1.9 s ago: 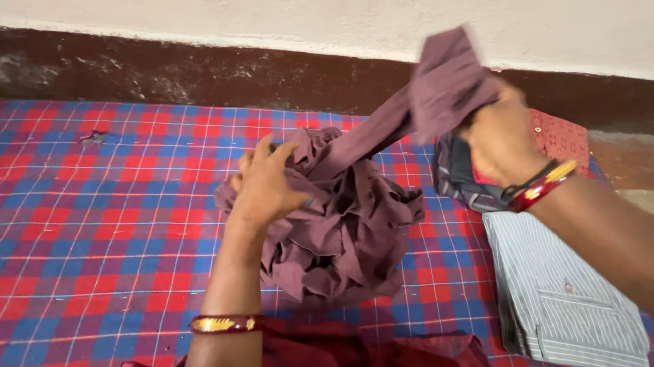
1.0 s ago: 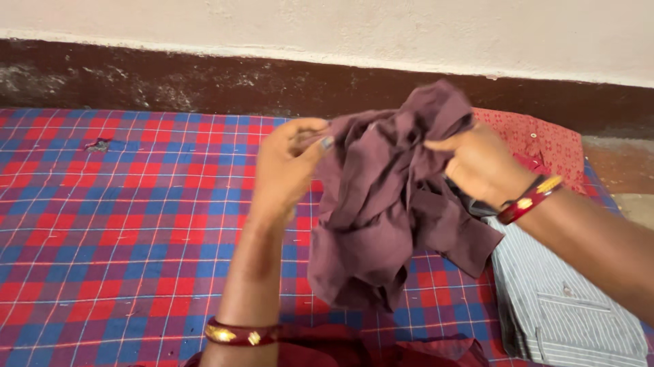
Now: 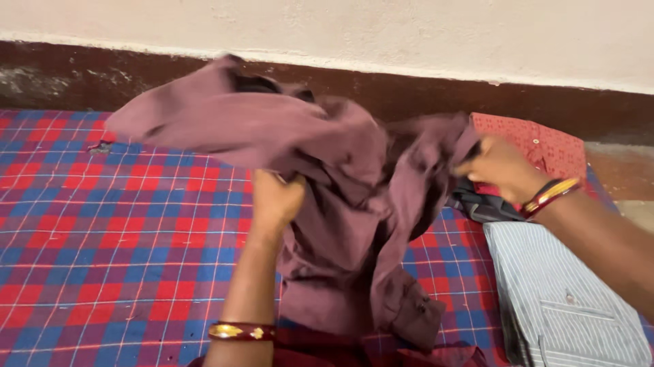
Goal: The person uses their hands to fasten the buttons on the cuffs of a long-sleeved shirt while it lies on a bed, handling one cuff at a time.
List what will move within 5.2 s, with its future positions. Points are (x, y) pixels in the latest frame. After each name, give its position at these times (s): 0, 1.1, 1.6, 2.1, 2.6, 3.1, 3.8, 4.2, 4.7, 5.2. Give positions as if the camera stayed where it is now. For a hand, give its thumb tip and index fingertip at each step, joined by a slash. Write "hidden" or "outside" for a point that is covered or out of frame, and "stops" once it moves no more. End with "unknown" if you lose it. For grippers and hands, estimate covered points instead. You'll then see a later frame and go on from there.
purple long-sleeved shirt: (337, 194) (354, 252) (355, 252) (360, 236) (353, 212) (348, 208) (335, 166) (330, 200) (329, 183) (321, 133)
left hand: (299, 172)/(299, 150) (328, 194)/(299, 154) (345, 175)/(316, 129) (322, 161)/(304, 142) (302, 128)/(273, 139) (206, 78)/(230, 66) (166, 41)/outside (191, 63)/(206, 25) outside outside
right hand: (453, 169)/(447, 149) (423, 231)/(399, 208) (406, 196)/(383, 170) (431, 163)/(407, 133) (470, 110)/(465, 103) (453, 130)/(446, 110) (528, 31)/(536, 3) (512, 83)/(517, 57) outside outside

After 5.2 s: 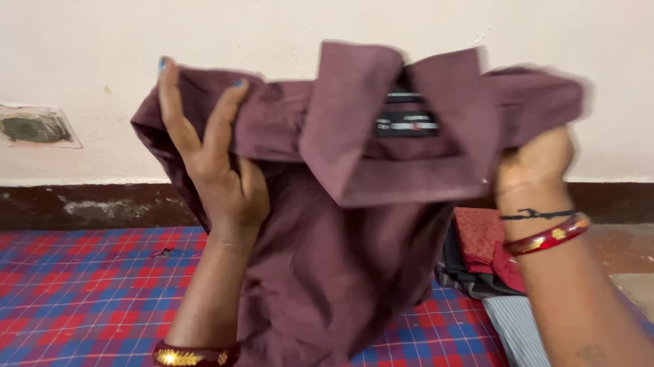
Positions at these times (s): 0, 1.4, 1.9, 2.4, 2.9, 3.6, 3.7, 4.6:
purple long-sleeved shirt: (337, 219) (342, 274) (360, 243) (338, 238) (351, 275) (333, 260) (338, 262) (335, 258)
left hand: (233, 153)/(241, 103) (334, 168)/(338, 159) (291, 214)/(293, 215) (221, 133)/(224, 120) (343, 213)/(357, 168) (272, 178)/(286, 147) (269, 201)/(278, 163) (286, 184)/(284, 159)
right hand: (488, 113)/(476, 106) (341, 222)/(338, 173) (406, 138)/(393, 126) (417, 158)/(416, 149) (355, 203)/(357, 198) (383, 212)/(380, 209) (386, 190)/(384, 184) (419, 182)/(416, 173)

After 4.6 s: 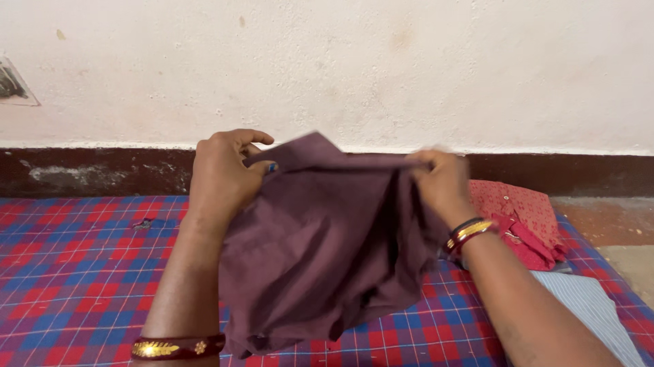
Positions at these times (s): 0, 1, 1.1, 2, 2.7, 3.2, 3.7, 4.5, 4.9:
purple long-sleeved shirt: (327, 245) (318, 259) (312, 259) (297, 251) (300, 249) (292, 246) (303, 244) (320, 267) (320, 256)
left hand: (275, 168)/(273, 141) (273, 158)/(289, 137) (257, 154)/(269, 132) (183, 160)/(198, 132) (174, 172)/(184, 141) (182, 169)/(194, 142) (183, 158)/(195, 147) (298, 169)/(298, 185) (291, 150)/(290, 173)
right hand: (414, 167)/(410, 157) (359, 227)/(359, 216) (361, 235)/(362, 226) (381, 233)/(390, 224) (411, 180)/(402, 174) (423, 165)/(421, 164) (410, 151)/(405, 153) (355, 208)/(363, 215) (341, 208)/(358, 230)

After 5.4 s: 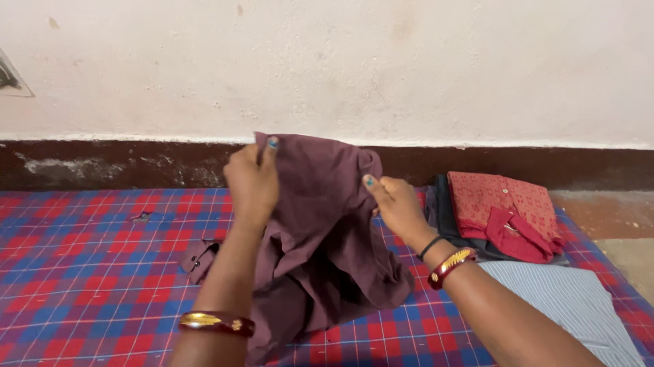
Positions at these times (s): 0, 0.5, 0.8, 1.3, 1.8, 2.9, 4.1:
purple long-sleeved shirt: (312, 245) (314, 248) (324, 267) (311, 247) (309, 256) (296, 254) (330, 264)
left hand: (274, 140)/(265, 166) (287, 153)/(273, 167) (349, 210)/(356, 196) (263, 145)/(261, 136) (231, 202)/(229, 176) (267, 159)/(262, 156) (324, 163)/(328, 185)
right hand: (367, 176)/(377, 202) (368, 198)/(386, 217) (345, 175)/(334, 167) (373, 193)/(394, 198) (384, 162)/(388, 159) (387, 193)/(389, 186) (356, 178)/(358, 192)

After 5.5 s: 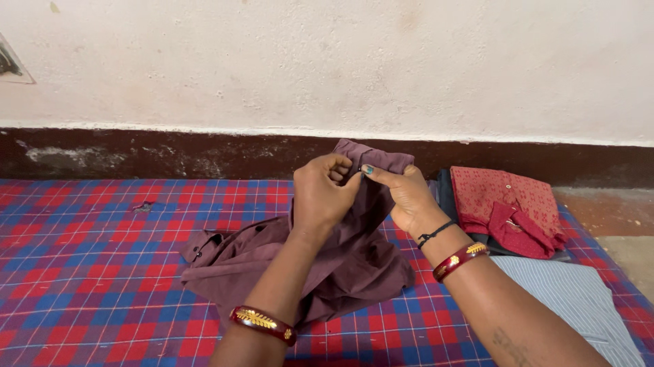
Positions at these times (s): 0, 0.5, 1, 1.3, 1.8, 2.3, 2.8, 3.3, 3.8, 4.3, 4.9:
left hand: (360, 172)/(349, 164) (340, 166)/(345, 162) (350, 165)/(351, 165) (345, 167)/(347, 162) (345, 169)/(345, 163) (343, 172)/(344, 168) (345, 179)/(344, 177) (343, 173)/(343, 165) (344, 173)/(347, 164) stops

